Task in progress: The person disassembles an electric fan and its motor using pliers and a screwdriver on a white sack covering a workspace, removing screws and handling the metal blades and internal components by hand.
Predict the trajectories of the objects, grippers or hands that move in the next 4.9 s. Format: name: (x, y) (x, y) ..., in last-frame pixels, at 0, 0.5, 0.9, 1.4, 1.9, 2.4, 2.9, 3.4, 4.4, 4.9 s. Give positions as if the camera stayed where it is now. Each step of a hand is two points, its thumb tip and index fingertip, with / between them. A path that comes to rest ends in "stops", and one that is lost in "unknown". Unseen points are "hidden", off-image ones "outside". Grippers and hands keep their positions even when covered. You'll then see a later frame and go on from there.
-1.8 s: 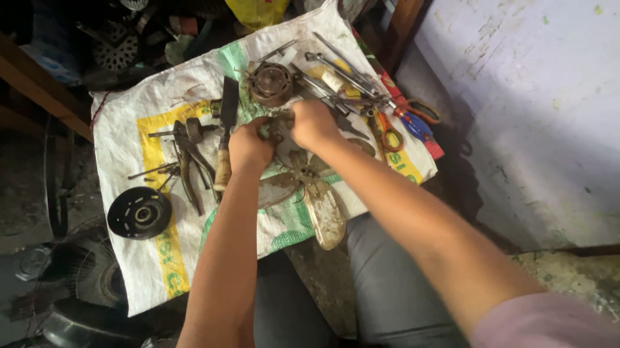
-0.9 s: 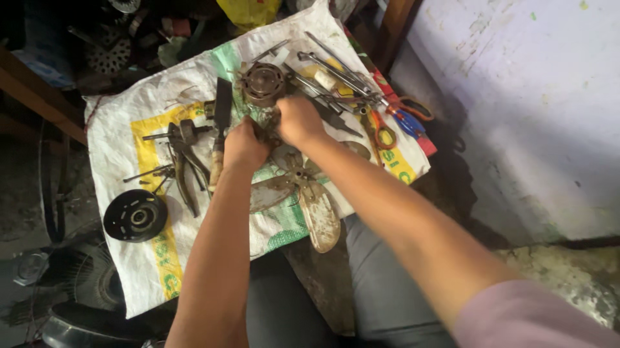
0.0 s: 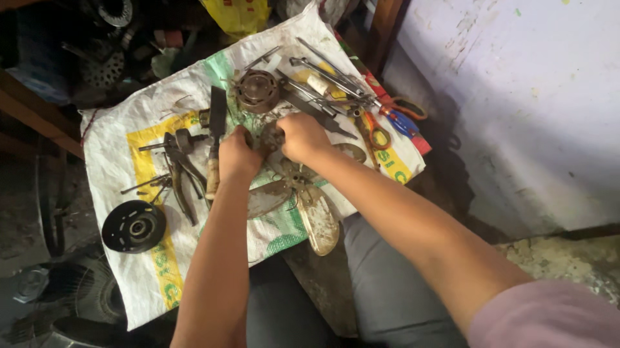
four-blade metal fan propeller: (297, 180) (297, 189) (299, 187) (299, 184) (299, 184) (251, 122) (240, 126) (248, 137) (255, 146) (255, 147)
folded piece of sandpaper: (274, 135) (272, 127) (268, 125) (298, 144) (311, 111) (324, 103) stops
left hand: (270, 147)/(249, 142) (274, 153)/(249, 145) (276, 155)/(253, 143) (274, 150)/(250, 146) (285, 161)/(247, 146) (243, 103)/(214, 91) (247, 126)/(249, 113) (258, 149)/(277, 123) (240, 151)/(233, 136) (211, 124)/(212, 121)
right hand: (287, 144)/(281, 131) (284, 128)/(277, 124) (279, 129)/(274, 122) (294, 156)/(297, 145) (305, 108)/(304, 108) (331, 87)/(318, 85) stops

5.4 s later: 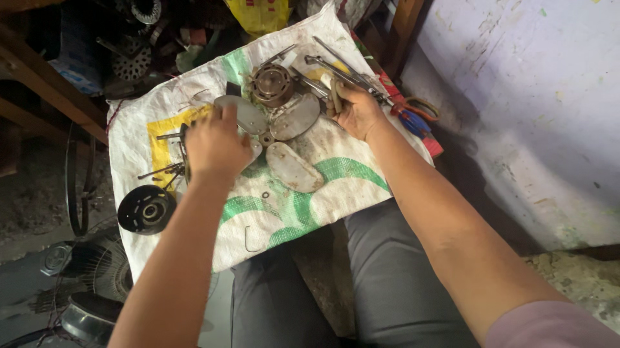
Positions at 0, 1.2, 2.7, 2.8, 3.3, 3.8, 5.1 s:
four-blade metal fan propeller: (266, 139) (292, 159) (290, 158) (290, 158) (290, 158) (290, 158) (286, 161)
folded piece of sandpaper: (334, 98) (333, 96) (318, 107) (317, 104) (312, 100) (314, 102) (334, 138)
left hand: (244, 139)/(229, 114) (303, 149)/(284, 125) (324, 112)/(315, 109) (324, 110)/(315, 110) (318, 112)/(308, 105) (311, 108)/(307, 110) (304, 152)/(283, 134)
right hand: (341, 85)/(334, 83) (339, 83)/(333, 84) (325, 106)/(320, 97) (324, 106)/(318, 99) (326, 105)/(320, 103) (327, 102)/(326, 99) (344, 144)/(338, 135)

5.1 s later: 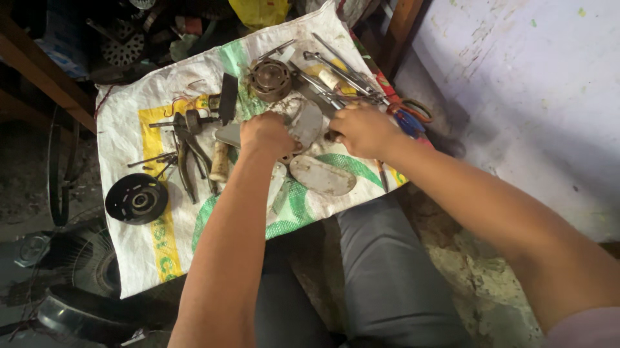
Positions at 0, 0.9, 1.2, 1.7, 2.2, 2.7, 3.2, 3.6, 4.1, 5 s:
four-blade metal fan propeller: (285, 156) (286, 155) (285, 152) (284, 154) (285, 154) (287, 154) (287, 154) (289, 160) (265, 92) (254, 64)
folded piece of sandpaper: (332, 134) (317, 134) (301, 97) (307, 102) (310, 111) (303, 123) (321, 121) (340, 102) (358, 85) (355, 90)
left hand: (301, 148)/(280, 130) (303, 147)/(279, 127) (301, 147)/(286, 125) (302, 148)/(285, 126) (302, 147)/(285, 131) (302, 148)/(290, 125) (302, 149)/(290, 125) (300, 145)/(287, 141) (259, 81)/(251, 79) (255, 73)/(240, 78)
right hand: (342, 140)/(337, 132) (328, 139)/(321, 132) (311, 100)/(294, 89) (312, 106)/(305, 100) (316, 117)/(306, 103) (303, 131)/(298, 122) (320, 120)/(316, 115) (337, 99)/(339, 94) (357, 89)/(358, 82) (354, 89)/(356, 85)

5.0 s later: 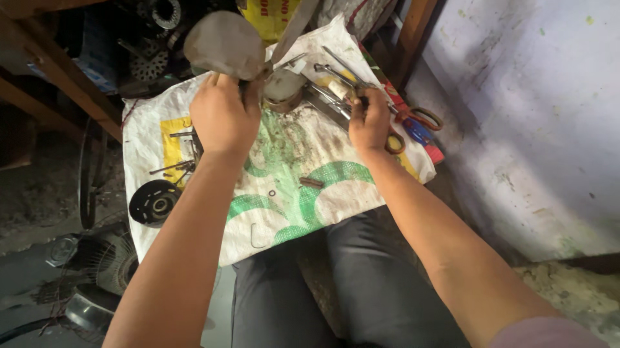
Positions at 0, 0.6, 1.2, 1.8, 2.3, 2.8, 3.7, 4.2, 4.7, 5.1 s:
four-blade metal fan propeller: (258, 77) (277, 97) (267, 93) (269, 130) (284, 141) (282, 145) stops
folded piece of sandpaper: (358, 101) (356, 101) (351, 104) (348, 106) (337, 119) (335, 126) (328, 132) (326, 135) (320, 138) (308, 146)
left hand: (260, 85)/(247, 90) (267, 119)/(264, 111) (264, 119)/(258, 105) (290, 159)/(258, 147) (292, 159)/(274, 123) (293, 160)/(269, 127) (295, 161)/(267, 129) (293, 161)/(267, 129) stops
right hand: (357, 100)/(359, 96) (354, 100)/(357, 96) (349, 102)/(352, 95) (347, 103)/(349, 97) (334, 117)/(333, 111) (332, 123)/(331, 114) (325, 135)/(321, 126) (324, 137)/(318, 129) (325, 139)/(313, 134) (315, 151)/(304, 142)

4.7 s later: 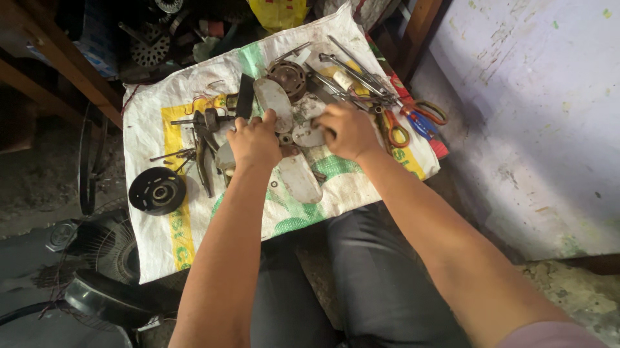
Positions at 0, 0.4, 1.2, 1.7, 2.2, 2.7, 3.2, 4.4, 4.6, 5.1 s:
folded piece of sandpaper: (325, 130) (312, 139) (317, 143) (322, 136) (309, 147) (314, 145) (310, 143) (306, 150) stops
right hand: (330, 132)/(318, 126) (320, 144)/(309, 134) (315, 146)/(309, 139) (323, 135)/(312, 125) (317, 151)/(304, 141) (309, 148)/(311, 139) (317, 145)/(306, 138) (307, 153)/(300, 147) stops

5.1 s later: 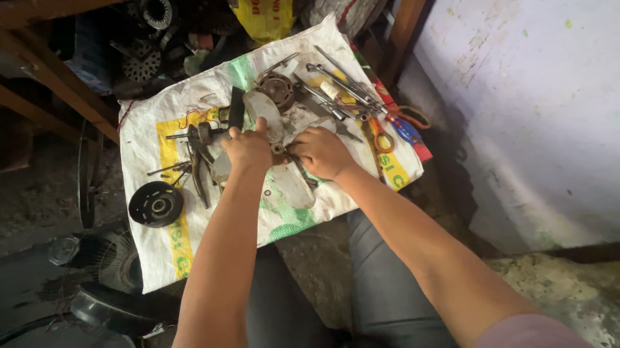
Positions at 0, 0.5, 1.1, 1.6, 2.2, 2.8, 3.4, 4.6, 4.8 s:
folded piece of sandpaper: (296, 155) (305, 149) (306, 144) (315, 139) (316, 145) (313, 140) (311, 151) (309, 141) (300, 145)
left hand: (287, 164)/(260, 121) (287, 160)/(262, 127) (289, 159)/(264, 133) (286, 154)/(269, 129) (284, 157)/(268, 134) (284, 163)/(270, 137) (283, 162)/(269, 138) (282, 158)/(268, 141) (277, 140)/(264, 127)
right hand: (302, 159)/(291, 151) (310, 149)/(298, 139) (307, 145)/(298, 138) (315, 134)/(309, 125) (317, 140)/(304, 126) (315, 142)/(305, 126) (305, 151)/(303, 143) (301, 137)/(309, 118) (297, 156)/(299, 135)

